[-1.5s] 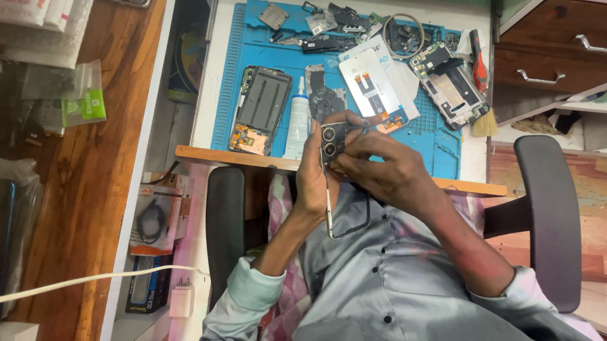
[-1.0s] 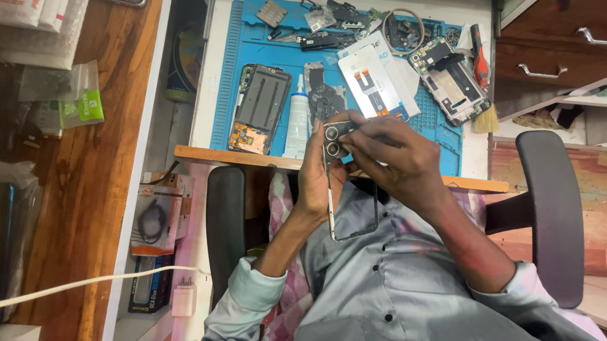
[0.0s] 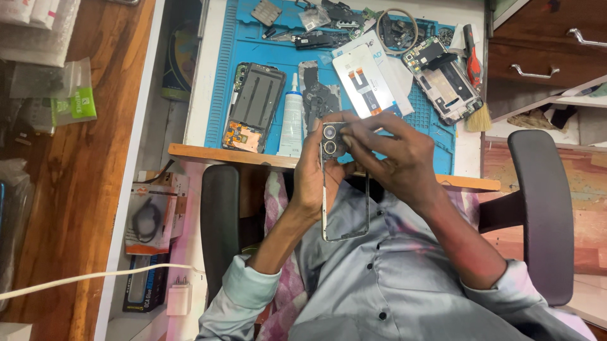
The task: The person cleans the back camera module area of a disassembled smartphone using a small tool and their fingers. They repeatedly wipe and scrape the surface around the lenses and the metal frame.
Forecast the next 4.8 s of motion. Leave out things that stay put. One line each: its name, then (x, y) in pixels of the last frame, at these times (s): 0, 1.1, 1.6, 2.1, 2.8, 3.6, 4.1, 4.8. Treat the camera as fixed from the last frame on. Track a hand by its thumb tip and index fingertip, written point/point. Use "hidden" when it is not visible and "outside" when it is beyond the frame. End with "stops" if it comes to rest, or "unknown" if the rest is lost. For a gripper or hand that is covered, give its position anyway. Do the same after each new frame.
left hand: (315, 126)/(348, 121) (317, 125)/(358, 122) (316, 123)/(360, 118) (316, 123)/(358, 118) (317, 124)/(357, 118) (312, 124)/(355, 117) (290, 123)/(336, 112) (301, 120)/(343, 119)
right hand: (350, 144)/(349, 131) (353, 147)/(352, 136) (351, 155)/(347, 142) (347, 151)/(346, 141) (347, 149)/(347, 137) (348, 149)/(346, 137) (343, 164)/(339, 148) (333, 169)/(330, 153)

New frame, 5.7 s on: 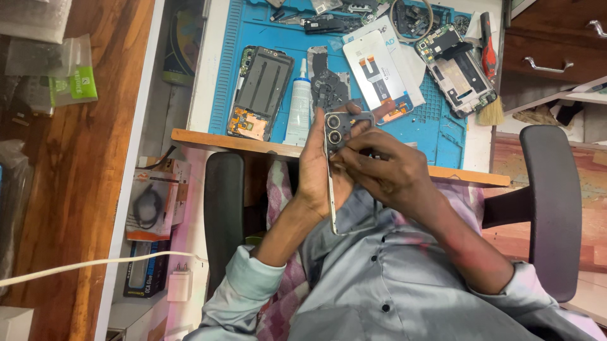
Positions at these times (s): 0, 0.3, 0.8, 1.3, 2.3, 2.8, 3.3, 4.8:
phone back frame with camera lenses: (352, 172) (349, 168) (344, 167) (350, 166) (350, 171) (354, 168) (346, 166) (358, 152)
left hand: (314, 110)/(356, 110) (313, 109)/(352, 109) (307, 106)/(347, 107) (319, 115)/(361, 95) (320, 120)/(344, 116) (320, 117)/(348, 107) (315, 117)/(341, 111) (319, 108)/(348, 86)
right hand: (343, 167)/(341, 152) (340, 157)/(341, 143) (342, 168)/(339, 155) (345, 152)/(346, 135) (341, 162)/(341, 150) (348, 151)/(348, 135) (340, 167)/(340, 154) (350, 150)/(343, 135)

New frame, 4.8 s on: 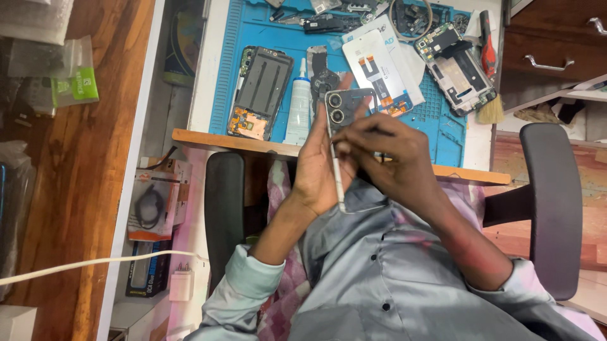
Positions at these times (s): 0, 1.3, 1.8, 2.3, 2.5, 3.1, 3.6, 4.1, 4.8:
phone back frame with camera lenses: (357, 150) (354, 152) (348, 148) (345, 149) (347, 150) (337, 146) (342, 145) (342, 146) (346, 149)
left hand: (317, 105)/(347, 83) (322, 112)/(353, 87) (313, 105)/(342, 77) (312, 105)/(344, 79) (315, 105)/(348, 80) (304, 100)/(337, 76) (308, 104)/(344, 82) (305, 101)/(340, 78) (312, 103)/(349, 82)
right hand: (349, 147)/(342, 132) (347, 137)/(347, 121) (342, 159)/(338, 142) (336, 164)/(333, 148) (335, 160)/(332, 145) (327, 160)/(322, 147) (334, 150)/(331, 129) (331, 158)/(328, 143) (338, 156)/(337, 143)

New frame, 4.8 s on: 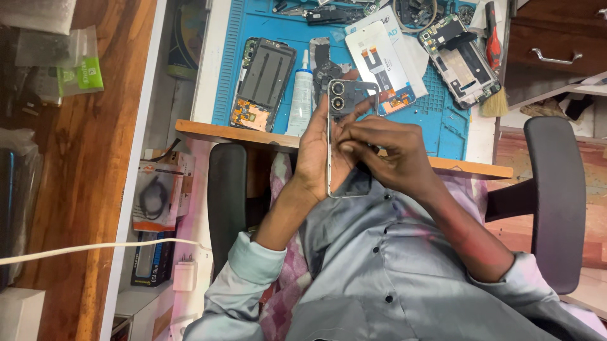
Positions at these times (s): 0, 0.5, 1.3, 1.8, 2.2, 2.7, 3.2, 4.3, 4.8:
phone back frame with camera lenses: (352, 139) (349, 137) (345, 132) (342, 126) (339, 122) (336, 128) (333, 124) (343, 116) (344, 117)
left hand: (318, 93)/(355, 72) (313, 94)/(344, 72) (306, 95)/(335, 68) (307, 92)/(334, 65) (310, 91)/(327, 59) (301, 91)/(323, 63) (292, 92)/(318, 60) (309, 88)/(347, 74) (313, 90)/(348, 78)
right hand: (344, 145)/(343, 132) (337, 150)/(337, 134) (345, 144)/(345, 131) (335, 144)/(339, 138) (337, 139)/(341, 131) (338, 155)/(340, 146) (364, 134)/(355, 120) (345, 174)/(333, 163) (331, 176)/(328, 163)

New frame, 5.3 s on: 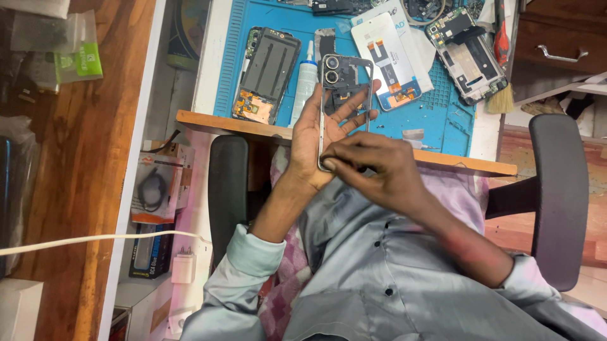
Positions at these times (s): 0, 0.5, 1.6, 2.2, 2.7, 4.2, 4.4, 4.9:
left hand: (315, 84)/(351, 73) (317, 84)/(352, 75) (311, 86)/(349, 73) (307, 86)/(343, 69) (304, 82)/(342, 67) (308, 85)/(344, 69) (307, 85)/(344, 68) (301, 88)/(337, 67)
right hand: (332, 165)/(329, 152) (332, 168)/(330, 157) (331, 166)/(331, 155) (334, 156)/(333, 146) (339, 160)/(333, 148) (334, 155)/(332, 144) (332, 160)/(331, 149) (331, 153)/(332, 140)

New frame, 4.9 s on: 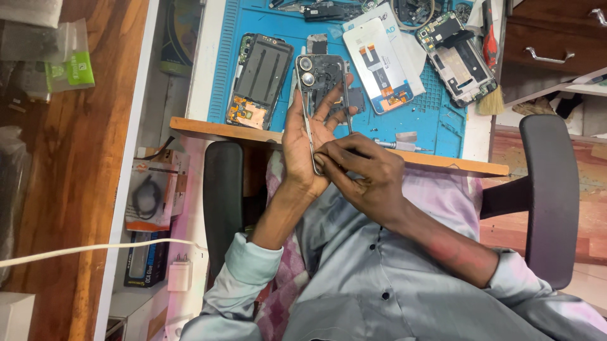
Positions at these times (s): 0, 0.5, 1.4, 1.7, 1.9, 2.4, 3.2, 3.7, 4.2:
left hand: (293, 95)/(328, 74) (298, 92)/(337, 75) (297, 95)/(330, 75) (299, 99)/(340, 82) (300, 96)/(341, 80) (301, 94)/(337, 77) (300, 96)/(333, 78) (299, 95)/(333, 77) (296, 97)/(327, 74)
right hand: (323, 158)/(324, 146) (333, 156)/(329, 145) (326, 158)/(325, 145) (329, 153)/(328, 139) (335, 151)/(331, 140) (330, 161)/(327, 149) (330, 150)/(327, 137) (328, 159)/(326, 147) (325, 156)/(326, 145)

